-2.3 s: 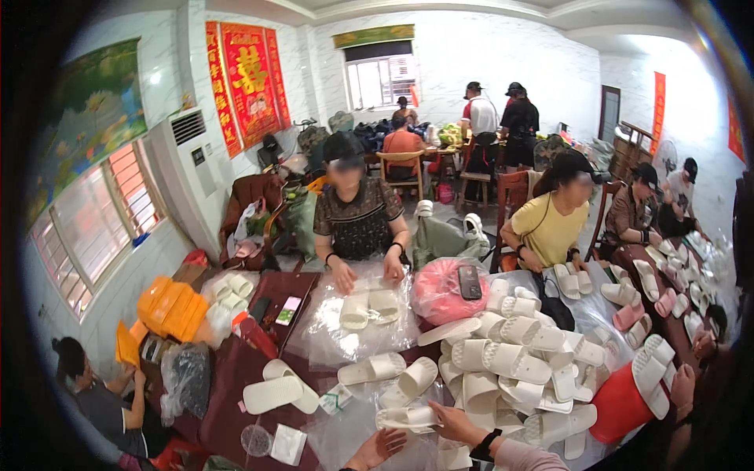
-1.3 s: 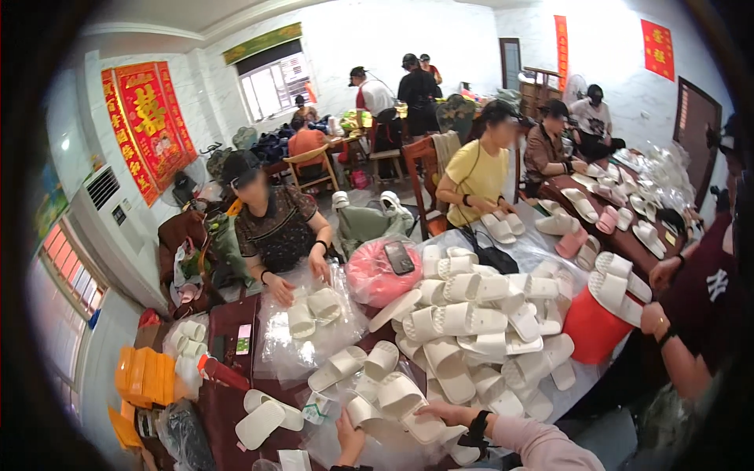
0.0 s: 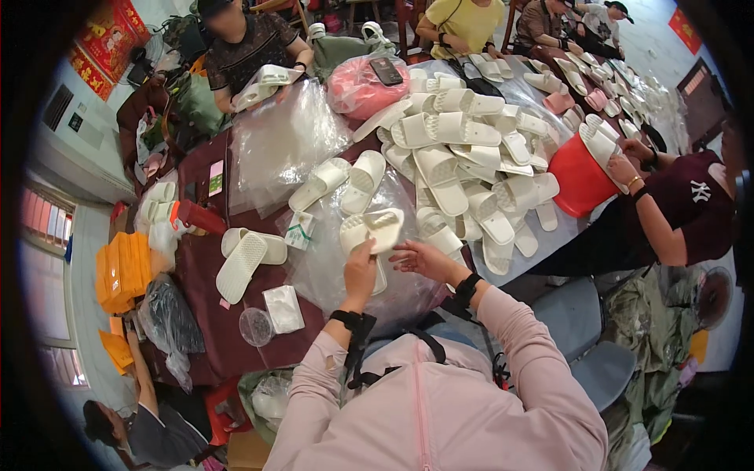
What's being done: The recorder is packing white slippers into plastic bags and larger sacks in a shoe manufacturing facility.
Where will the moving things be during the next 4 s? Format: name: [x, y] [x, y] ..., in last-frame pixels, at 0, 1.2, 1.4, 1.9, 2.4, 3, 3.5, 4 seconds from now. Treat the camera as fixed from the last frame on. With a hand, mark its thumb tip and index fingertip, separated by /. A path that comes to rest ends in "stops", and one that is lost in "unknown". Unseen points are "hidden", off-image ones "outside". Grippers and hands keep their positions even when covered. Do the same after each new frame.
pair of white slippers: [371, 233] [375, 243] [378, 233] [385, 216] [447, 269] [431, 316] [432, 272] [396, 244]
clear plastic bag: [342, 268] [342, 268] [342, 268] [342, 268] [363, 256] [374, 251] [368, 245] [383, 253]
left hand: [378, 255]/[372, 240] [378, 321]/[378, 306] [377, 319]/[377, 296] [377, 320]/[379, 298] [370, 313]/[371, 292] [362, 288]/[364, 272] [389, 288]/[397, 267] [466, 287]/[472, 270]
right hand: [408, 241]/[394, 250] [380, 274]/[370, 260] [383, 258]/[375, 239] [396, 254]/[393, 228] [449, 285]/[439, 273] [432, 336]/[423, 328] [434, 296]/[433, 291] [409, 271]/[397, 258]

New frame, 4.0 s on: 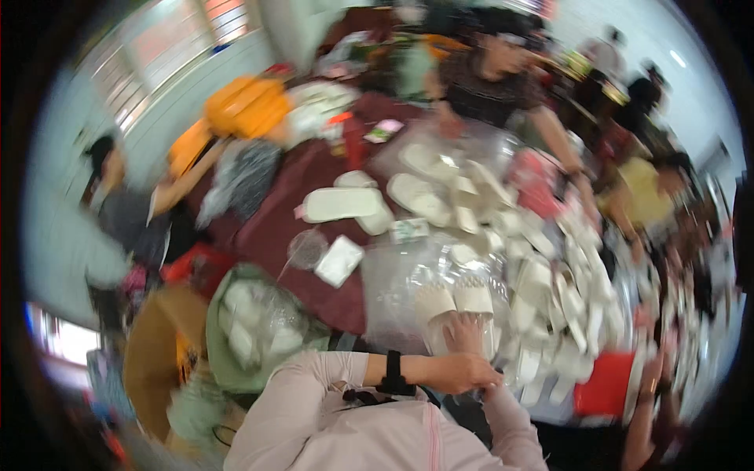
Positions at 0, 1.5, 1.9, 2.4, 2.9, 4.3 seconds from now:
pair of white slippers: [454, 309] [290, 338] [288, 365] stops
clear plastic bag: [448, 304] [289, 347] [287, 373] stops
green woven sack: [262, 330] [268, 323] [268, 327] [267, 346] [247, 381] [223, 365]
left hand: [482, 382]/[497, 375] [248, 375]/[253, 372] [251, 384]/[251, 388] [248, 408]/[247, 406] [221, 384]/[230, 388] [169, 332]/[184, 329]
right hand: [454, 334]/[456, 317] [257, 373]/[264, 372] [287, 373]/[280, 366] [317, 338]/[332, 340] [328, 385]/[326, 384] [323, 337]/[306, 331]

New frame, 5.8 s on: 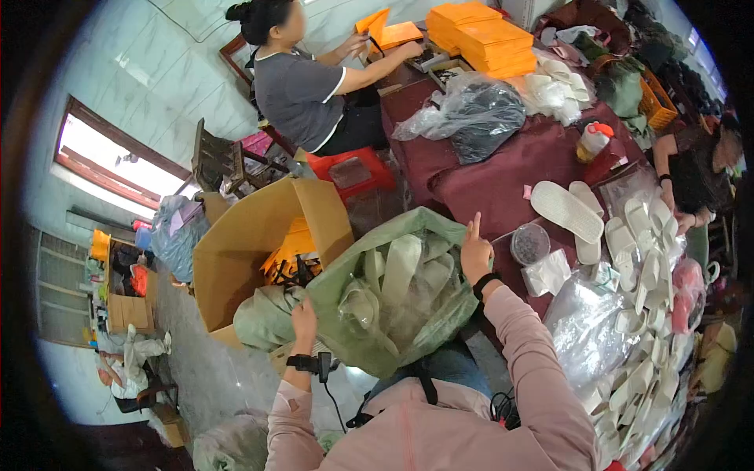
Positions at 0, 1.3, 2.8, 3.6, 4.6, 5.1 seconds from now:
green woven sack: [392, 292] [409, 269] stops
left hand: [306, 297]/[308, 308] [434, 425]/[451, 426] [542, 328]/[558, 315] [532, 361]/[538, 362] [527, 361]/[535, 359] [531, 358]/[538, 355]
right hand: [476, 251]/[474, 227] [484, 418]/[491, 413] [520, 383]/[536, 364] [555, 383]/[561, 378] [587, 410]/[596, 417] [591, 409]/[591, 410]

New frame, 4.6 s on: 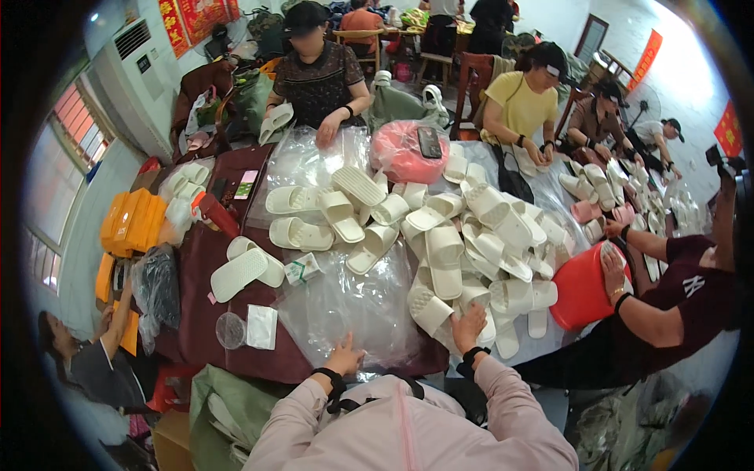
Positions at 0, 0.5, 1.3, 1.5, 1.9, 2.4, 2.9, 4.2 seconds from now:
pair of white slippers: [434, 312] [444, 305] [426, 354] [395, 365] [385, 370] [386, 366] [372, 363] [370, 322]
left hand: [358, 364]/[365, 353] [357, 359]/[362, 348] [342, 351]/[357, 342] [344, 349]/[358, 338] [347, 337]/[349, 335] [347, 319]/[353, 322] [349, 318]/[355, 321] [341, 329]/[354, 313]
right hand: [452, 314]/[469, 303] [462, 304]/[465, 302] [434, 353]/[432, 346] [405, 364]/[400, 358] [387, 365]/[379, 362] [389, 364]/[385, 363] [384, 365]/[381, 360] [363, 327]/[366, 322]

